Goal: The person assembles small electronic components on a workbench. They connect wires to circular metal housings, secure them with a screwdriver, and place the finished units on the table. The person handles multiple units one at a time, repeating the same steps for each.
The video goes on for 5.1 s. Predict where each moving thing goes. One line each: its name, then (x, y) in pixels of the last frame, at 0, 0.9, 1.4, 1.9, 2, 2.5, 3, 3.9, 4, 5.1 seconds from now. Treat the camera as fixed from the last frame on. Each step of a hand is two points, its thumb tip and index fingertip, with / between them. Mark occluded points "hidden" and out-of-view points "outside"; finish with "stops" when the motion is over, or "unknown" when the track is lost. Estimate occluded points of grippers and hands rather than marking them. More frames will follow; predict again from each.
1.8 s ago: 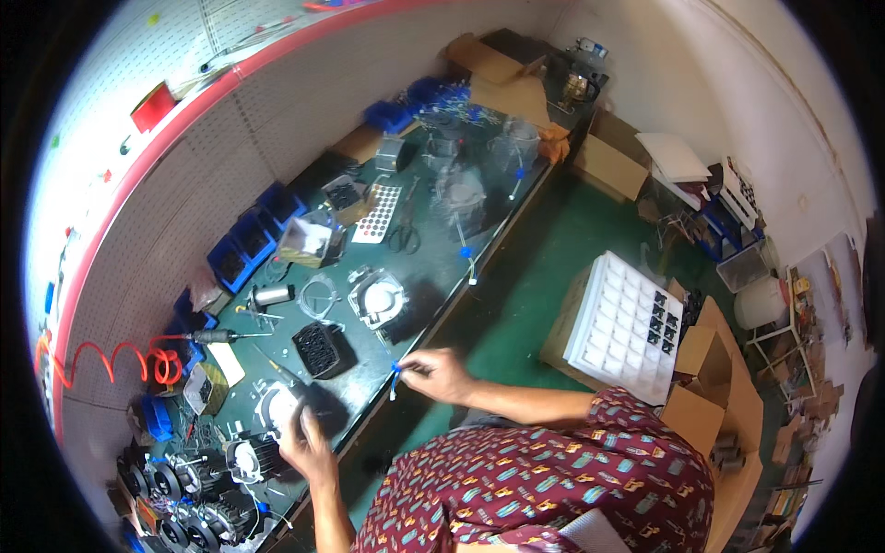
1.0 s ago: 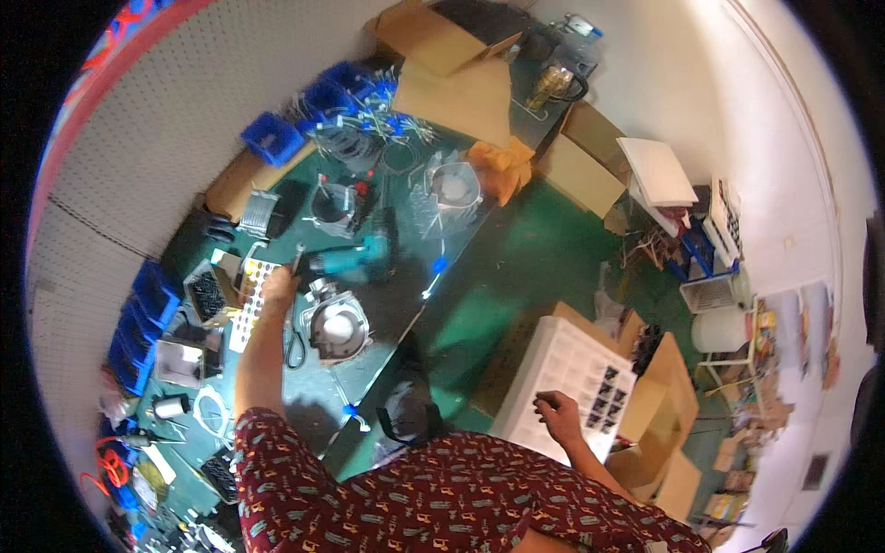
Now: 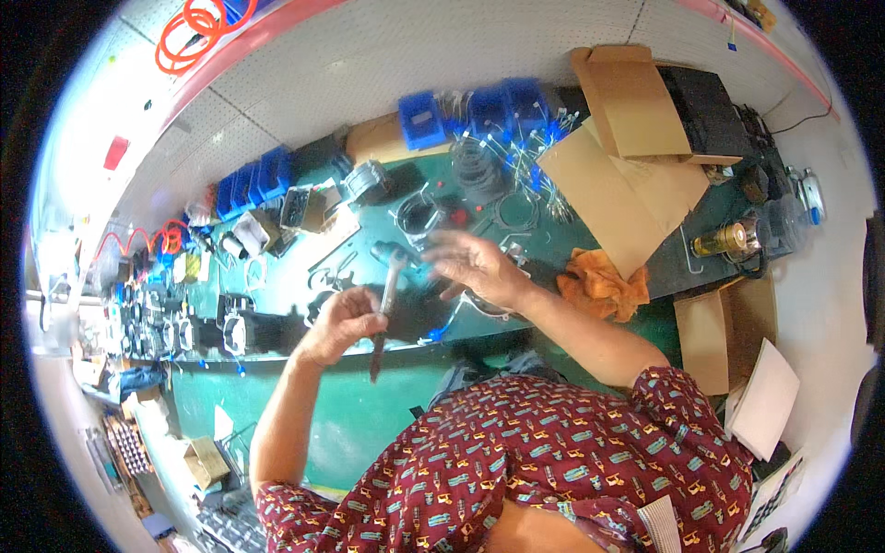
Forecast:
flat metal wrench: (386, 310) (440, 362) (446, 297) (442, 276) (448, 279) (459, 292) (299, 352) (325, 339) (324, 340) (223, 344)
left hand: (383, 320)/(378, 315) (442, 335)/(448, 331) (447, 296)/(444, 301) (441, 284)/(434, 288) (450, 282)/(443, 285) (453, 292)/(449, 295) (306, 336)/(308, 335) (334, 332)/(332, 332) (334, 332)/(332, 333) (232, 339)/(237, 343)
right hand: (442, 262)/(431, 239) (491, 268)/(484, 243) (482, 268)/(469, 256) (478, 269)/(465, 259) (480, 268)/(468, 258) (483, 268)/(469, 258) (386, 276)/(378, 255) (341, 294)/(334, 282) (341, 294)/(334, 283) (258, 322)/(251, 310)

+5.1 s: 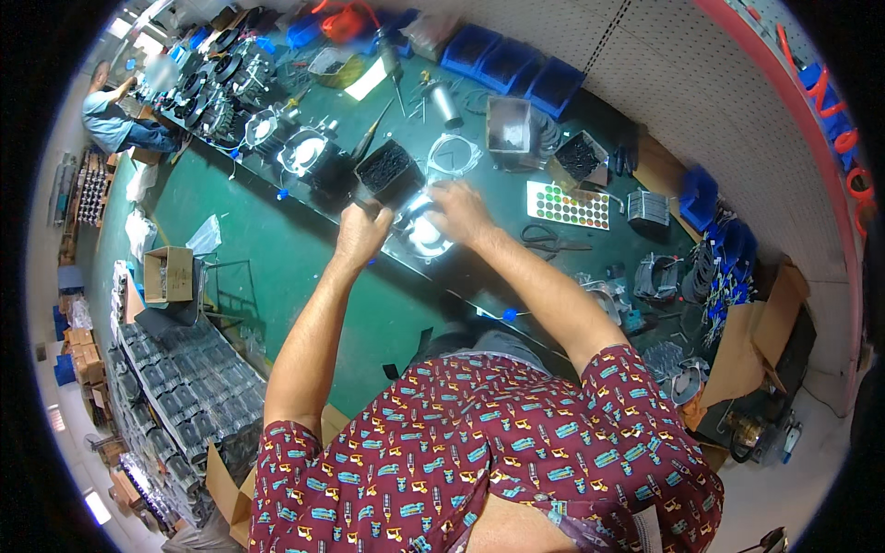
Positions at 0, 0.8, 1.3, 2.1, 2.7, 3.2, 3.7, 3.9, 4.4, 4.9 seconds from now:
flat metal wrench: (379, 214) (309, 224) (272, 167) (287, 187) (291, 211) (281, 253) (281, 231) (294, 250) (225, 226) (256, 176)
left hand: (385, 212)/(381, 218) (324, 206)/(326, 207) (281, 159)/(284, 163) (294, 179)/(291, 174) (286, 216)/(293, 200) (296, 240)/(295, 256) (279, 221)/(284, 223) (299, 249)/(302, 243) (225, 207)/(240, 210) (265, 164)/(273, 170)
right hand: (429, 215)/(428, 193) (425, 208)/(425, 184) (324, 145)/(327, 117) (331, 141)/(326, 130) (327, 145)/(322, 134) (325, 147)/(320, 136) (324, 147)/(319, 137) stops

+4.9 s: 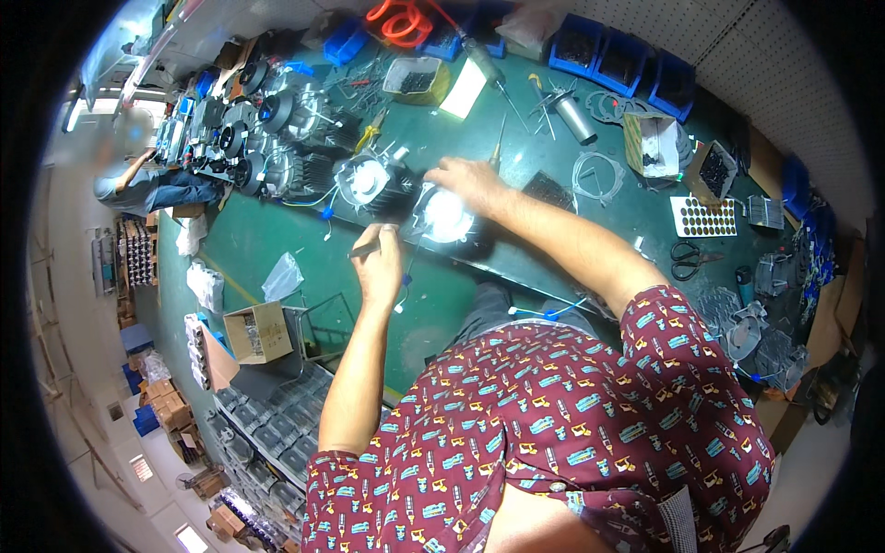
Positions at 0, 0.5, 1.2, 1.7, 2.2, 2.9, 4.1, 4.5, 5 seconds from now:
flat metal wrench: (378, 245) (375, 226) (319, 231) (329, 191) (360, 221) (323, 174) (308, 230) (343, 234) (325, 234)
left hand: (387, 229)/(396, 232) (387, 215)/(394, 228) (330, 209)/(337, 208) (336, 184)/(340, 186) (364, 209)/(358, 202) (331, 168)/(331, 178) (315, 217)/(321, 204) (342, 239)/(345, 224) (332, 224)/(336, 232)
right hand: (442, 187)/(433, 178) (441, 185)/(431, 180) (438, 185)/(431, 150) (381, 169)/(378, 145) (383, 160)/(381, 154) (387, 161)/(381, 156) (375, 171)/(368, 165) stops

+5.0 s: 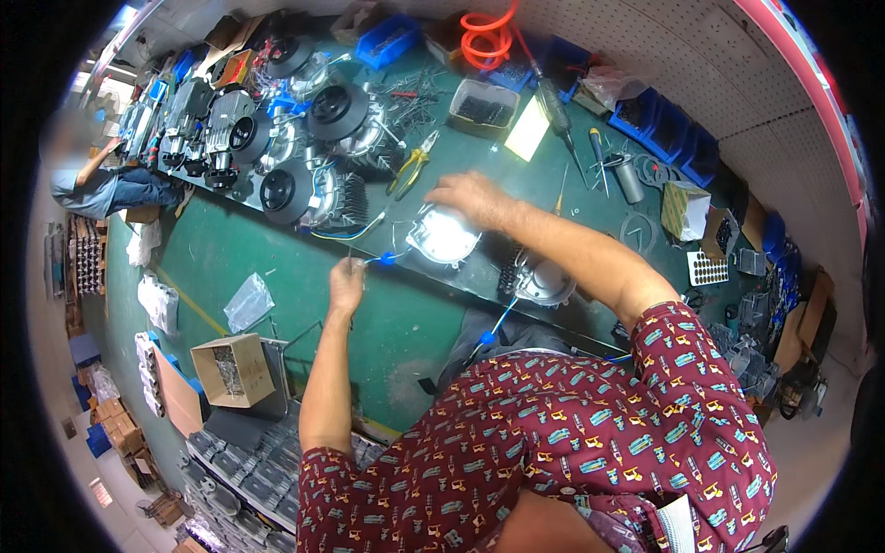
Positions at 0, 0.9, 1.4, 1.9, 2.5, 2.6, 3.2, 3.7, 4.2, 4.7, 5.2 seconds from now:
flat metal wrench: (350, 272) (339, 256) (360, 217) (418, 275) (355, 228) (353, 221) (358, 224) (368, 253) (368, 250) (385, 264) (419, 153)
round finned metal housing with wire: (445, 232) (440, 234) (438, 235) (437, 237) (433, 235) (433, 235) (434, 237) (436, 236) (434, 235) (436, 242) (428, 241)
left hand: (360, 261)/(364, 269) (358, 236)/(373, 246) (381, 213)/(384, 227) (432, 261)/(425, 261) (382, 223)/(384, 235) (380, 217)/(381, 227) (392, 219)/(391, 234) (394, 248)/(392, 241) (394, 244)/(392, 241) (405, 253)/(403, 246) (437, 138)/(439, 142)
right hand: (443, 211)/(429, 201) (432, 212)/(422, 200) (430, 210)/(420, 201) (431, 210)/(417, 200) (429, 207)/(418, 200) (429, 208)/(418, 201) (430, 208)/(419, 201) (430, 209)/(419, 201) (429, 208)/(419, 201) (429, 211)/(420, 207) (437, 232)/(425, 203)

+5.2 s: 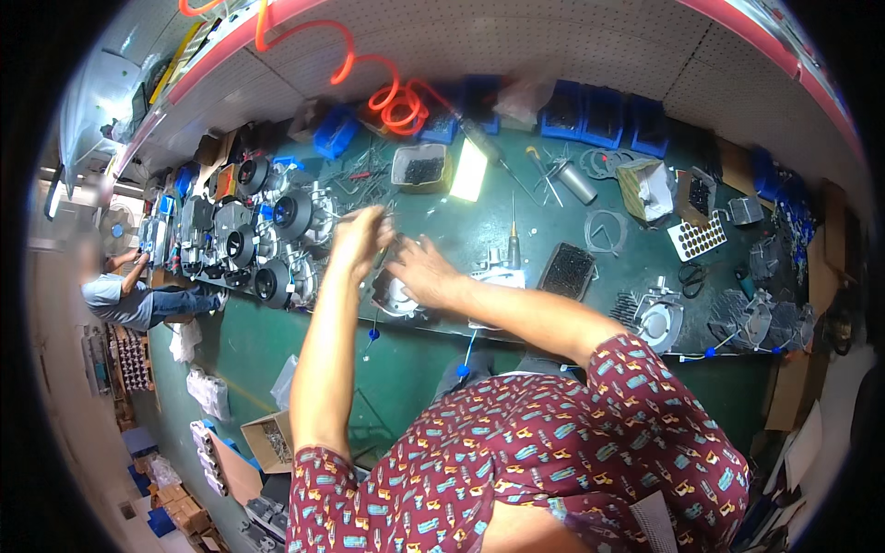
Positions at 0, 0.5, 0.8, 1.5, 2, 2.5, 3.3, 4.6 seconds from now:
flat metal wrench: (380, 221) (445, 205) stops
round finned metal housing with wire: (402, 293) (406, 282) (406, 282) (413, 276) (401, 282) (402, 271) stops
left hand: (381, 208)/(386, 210) (379, 311)/(379, 296) (394, 329)/(400, 324) (417, 291)/(412, 286) (396, 305)/(399, 301) (390, 310)/(392, 308) stops
right hand: (410, 284)/(394, 262) (410, 339)/(408, 333) (385, 336)/(383, 343) (386, 353)/(405, 357) (403, 257)/(415, 234) (396, 265)/(407, 247) stops

